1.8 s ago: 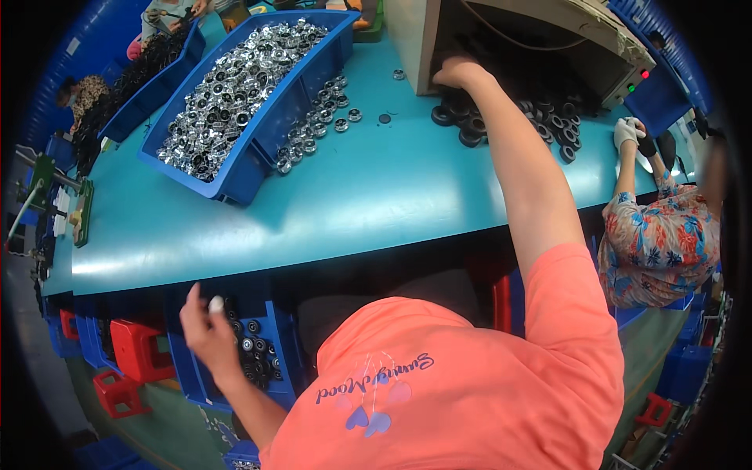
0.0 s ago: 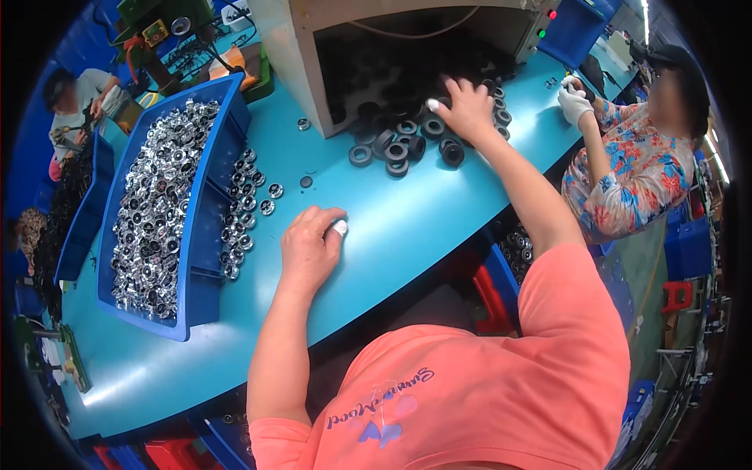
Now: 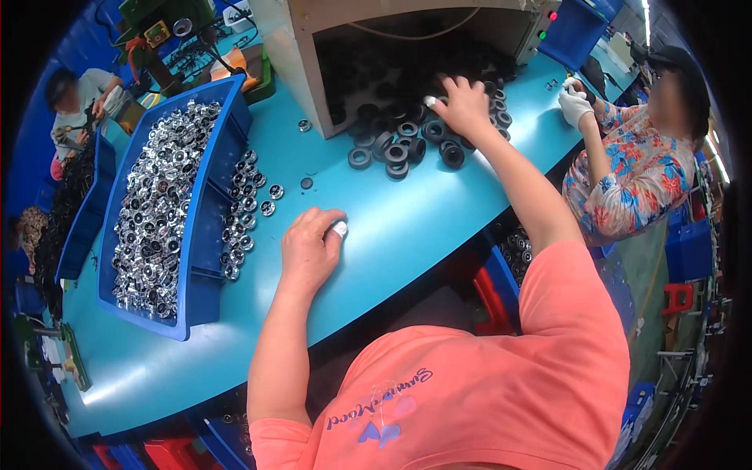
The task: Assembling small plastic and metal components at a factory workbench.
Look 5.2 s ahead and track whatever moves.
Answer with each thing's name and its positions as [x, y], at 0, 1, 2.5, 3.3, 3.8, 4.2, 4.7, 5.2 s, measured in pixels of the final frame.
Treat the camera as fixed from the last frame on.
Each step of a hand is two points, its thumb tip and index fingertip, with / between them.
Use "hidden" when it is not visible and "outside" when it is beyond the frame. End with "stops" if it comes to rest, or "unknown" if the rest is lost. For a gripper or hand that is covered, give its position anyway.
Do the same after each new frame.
pile of black rubber tires: [435, 132] [416, 115] [485, 113] [485, 113] [485, 113] [485, 113] [437, 115] [430, 100]
right hand: [433, 104]/[441, 75] [388, 110]/[381, 93] [357, 75]/[359, 60] [381, 142]/[390, 127] [364, 105]/[376, 92] [427, 121]/[435, 74] [419, 135]/[424, 94] [382, 121]/[384, 81]

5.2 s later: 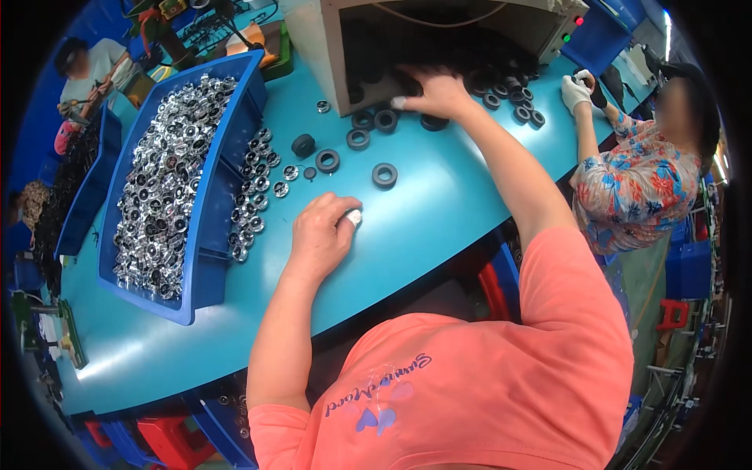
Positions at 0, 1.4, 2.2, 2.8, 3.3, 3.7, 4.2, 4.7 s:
pile of black rubber tires: [452, 92] [497, 94] stops
black rubber tire: [303, 146] [303, 146] [303, 146] [303, 146] [303, 146] [258, 166] hidden hidden
black rubber tire: [328, 161] [328, 161] [328, 161] [328, 161] [307, 143] hidden hidden hidden
black rubber tire: [358, 139] [358, 139] [358, 139] [358, 139] [323, 133] hidden hidden hidden
right hand: [400, 108]/[404, 68] [369, 111]/[357, 87] [387, 121]/[377, 105] [369, 97]/[357, 85] [312, 156]/[301, 131] [269, 180]/[246, 159] [389, 66]/[383, 41] [388, 187]/[372, 171]

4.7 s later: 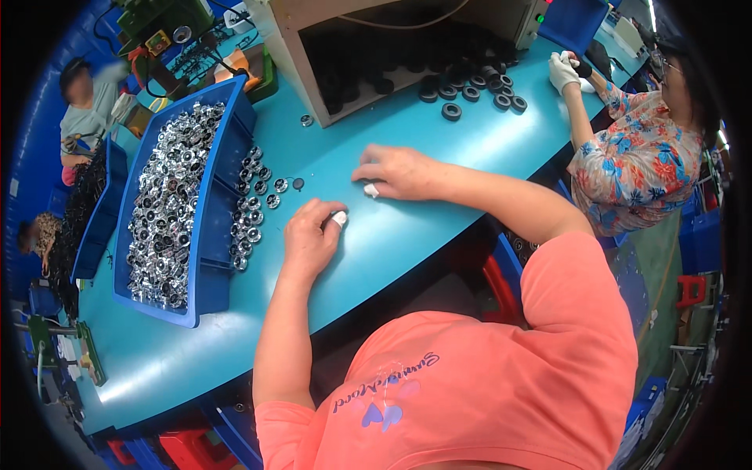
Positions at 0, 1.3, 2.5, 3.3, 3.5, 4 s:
pile of black rubber tires: [476, 88] [460, 59] [444, 78] [430, 60] [420, 70] [428, 68]
right hand: [373, 191]/[355, 177] [446, 32]/[449, 22] [442, 47]/[455, 26] [401, 64]/[406, 54] [386, 40]/[393, 37] [416, 97]/[427, 58]

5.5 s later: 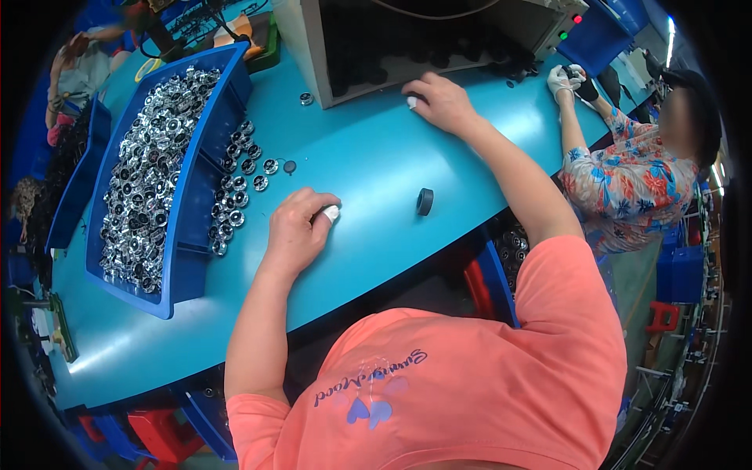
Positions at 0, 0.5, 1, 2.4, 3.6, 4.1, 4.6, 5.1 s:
pile of black rubber tires: [423, 53] [423, 53] [423, 53] [423, 53] [432, 48] [413, 40] [432, 42] [432, 42]
black rubber tire: [424, 202] [424, 202] [403, 156] hidden hidden hidden hidden hidden
right hand: [415, 101]/[407, 87] [443, 103]/[440, 86] [397, 180]/[398, 155] [488, 75]/[506, 65] [410, 34]/[408, 23] [354, 15]/[357, 5] [312, 11]/[314, 2] [338, 29]/[340, 25]

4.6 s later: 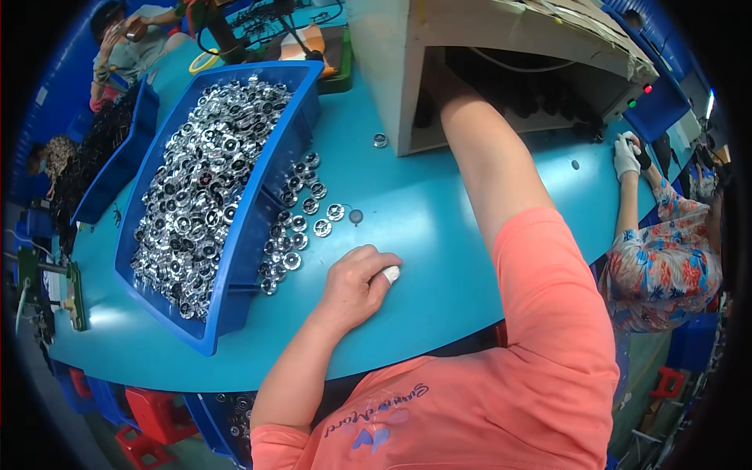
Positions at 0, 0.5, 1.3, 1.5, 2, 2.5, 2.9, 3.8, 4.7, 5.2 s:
black rubber tire: hidden [422, 117] [422, 117] [422, 117] [438, 119] [375, 229] [317, 243] [316, 246] [319, 238] [325, 247]
chrome wheel hub: [380, 140] [380, 140] [380, 140] [380, 140] [380, 140] [380, 140] [380, 140] hidden [350, 222] [328, 258]
left hand: [389, 274]/[394, 268] [395, 273]/[399, 268] [394, 275]/[398, 269] [393, 272]/[398, 265] [390, 266]/[396, 258] [368, 233]/[375, 209] [294, 234]/[326, 214] [287, 228]/[322, 212] [290, 229]/[318, 225] [304, 230]/[324, 223]
right hand: [392, 39]/[395, 29] [418, 64]/[420, 59] [418, 62]/[418, 47] [422, 70]/[421, 56] [432, 126]/[433, 116] [396, 234]/[389, 224] [365, 204]/[357, 193] [362, 175]/[355, 148] [360, 217]/[350, 197] [343, 257]/[344, 244]

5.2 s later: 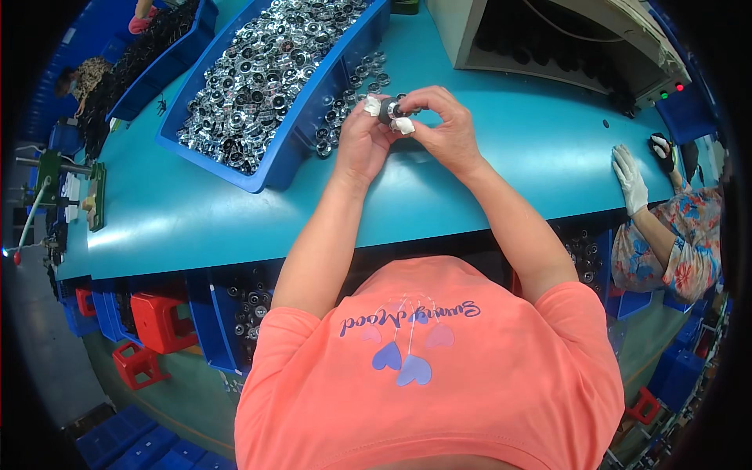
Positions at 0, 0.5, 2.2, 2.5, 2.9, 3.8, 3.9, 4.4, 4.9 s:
black rubber tire: [389, 112] [388, 109] [411, 112] [405, 106] [411, 113] [360, 159] [308, 218] hidden hidden
chrome wheel hub: [396, 110] [399, 108] hidden [405, 106] [411, 113] [369, 156] [316, 215] hidden hidden
black rubber tire: hidden hidden hidden hidden hidden hidden hidden [487, 44] [455, 130]
left hand: [370, 99]/[388, 99] [392, 108]/[394, 97] [413, 125]/[408, 94] [415, 123]/[403, 89] [415, 128]/[409, 95] [376, 167]/[357, 142] [329, 216]/[308, 192] [276, 285]/[259, 264] [440, 113]/[450, 104]
right hand: [403, 123]/[407, 111] [410, 122]/[401, 93] [412, 116]/[407, 104] [419, 112]/[407, 101] [415, 117]/[411, 105] [442, 110]/[438, 105] [471, 91]/[468, 82] [487, 50]/[488, 41] [463, 143]/[468, 117]

